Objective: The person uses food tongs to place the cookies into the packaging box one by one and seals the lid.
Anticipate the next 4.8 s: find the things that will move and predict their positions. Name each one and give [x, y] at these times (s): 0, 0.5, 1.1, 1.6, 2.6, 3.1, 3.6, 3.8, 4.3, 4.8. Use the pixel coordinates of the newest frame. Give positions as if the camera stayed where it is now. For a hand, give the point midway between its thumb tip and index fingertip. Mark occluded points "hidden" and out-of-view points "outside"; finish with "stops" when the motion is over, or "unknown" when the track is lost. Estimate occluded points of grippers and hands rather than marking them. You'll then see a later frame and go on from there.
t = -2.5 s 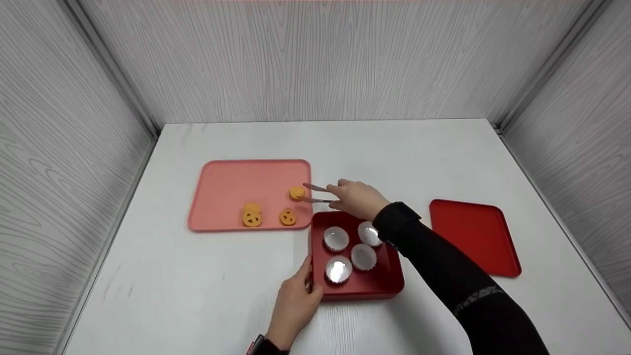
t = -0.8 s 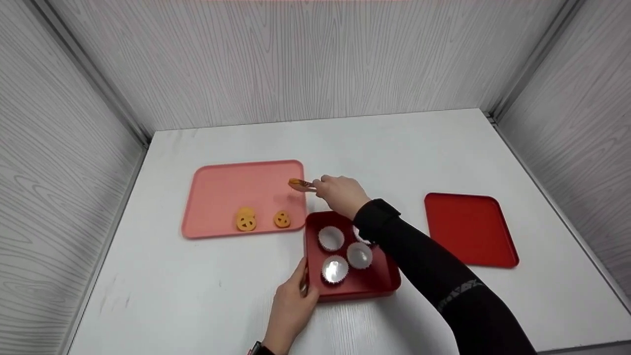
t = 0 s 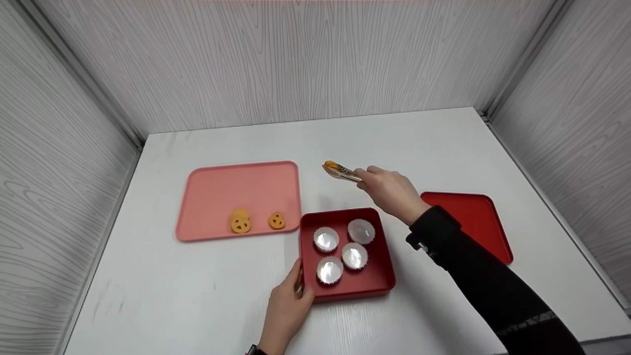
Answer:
metal food tongs: [353, 177] [376, 186] [390, 220] [384, 231] [382, 233] [381, 235] [380, 235] [380, 234] [382, 228] [374, 220]
plain round cookie: [330, 166] [352, 175] [366, 209] [362, 223] [360, 237] [358, 239] stops
right hand: [353, 178] [377, 189] [392, 224] [386, 234] [385, 236] [382, 236] [381, 237] [381, 236] [384, 232] [374, 222]

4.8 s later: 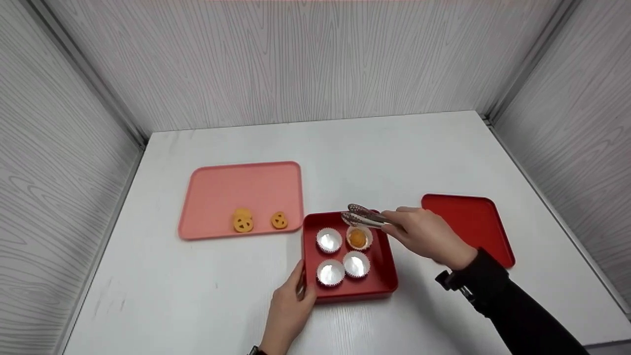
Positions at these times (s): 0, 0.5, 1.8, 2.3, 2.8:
metal food tongs: [377, 221] [365, 213] [319, 207] [306, 213] [303, 215]
right hand: [377, 223] [366, 216] [318, 207] [304, 213] [299, 217]

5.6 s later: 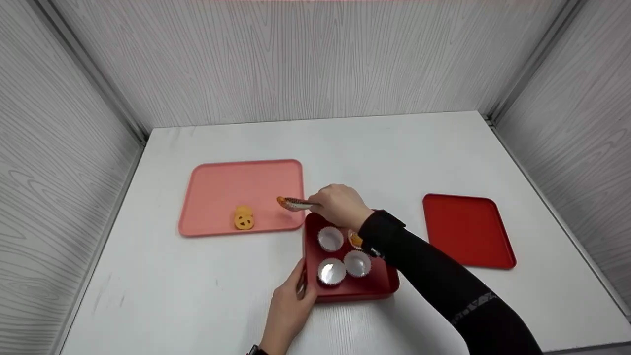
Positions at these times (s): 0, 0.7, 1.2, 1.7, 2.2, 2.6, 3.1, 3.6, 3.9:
metal food tongs: [310, 205] [352, 202] [364, 224] [361, 237] [359, 241] [359, 238] [365, 234] [379, 227] [381, 224]
chocolate chip cookie: [282, 201] [320, 193] [331, 216] [330, 230] [328, 237] [328, 248] stops
left hand: [307, 264] [307, 264] [306, 264] [305, 264] [305, 264] [306, 263] [277, 249] [204, 220] [195, 217]
right hand: [308, 205] [351, 202] [365, 224] [360, 235] [356, 238] [357, 234] [365, 233] [380, 227] [383, 224]

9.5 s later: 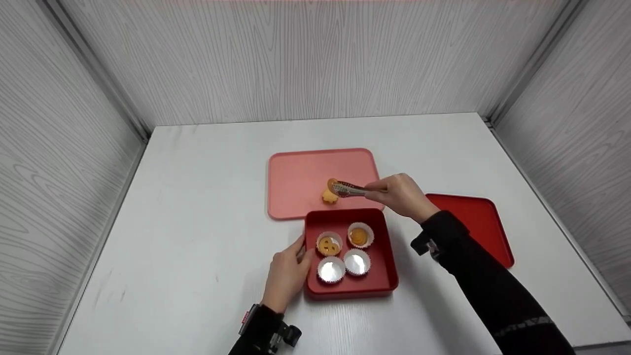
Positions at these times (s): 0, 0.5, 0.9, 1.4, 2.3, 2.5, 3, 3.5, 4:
metal food tongs: [363, 191] [375, 195] [380, 209] [382, 232] [385, 252] [385, 255] [385, 257] [387, 250] [390, 237]
chocolate chip cookie: [334, 185] [344, 187] [350, 201] [350, 227] [353, 255] [354, 259] [352, 266] stops
right hand: [360, 190] [375, 193] [384, 207] [388, 228] [388, 249] [387, 252] [387, 254] [389, 248] [392, 236]

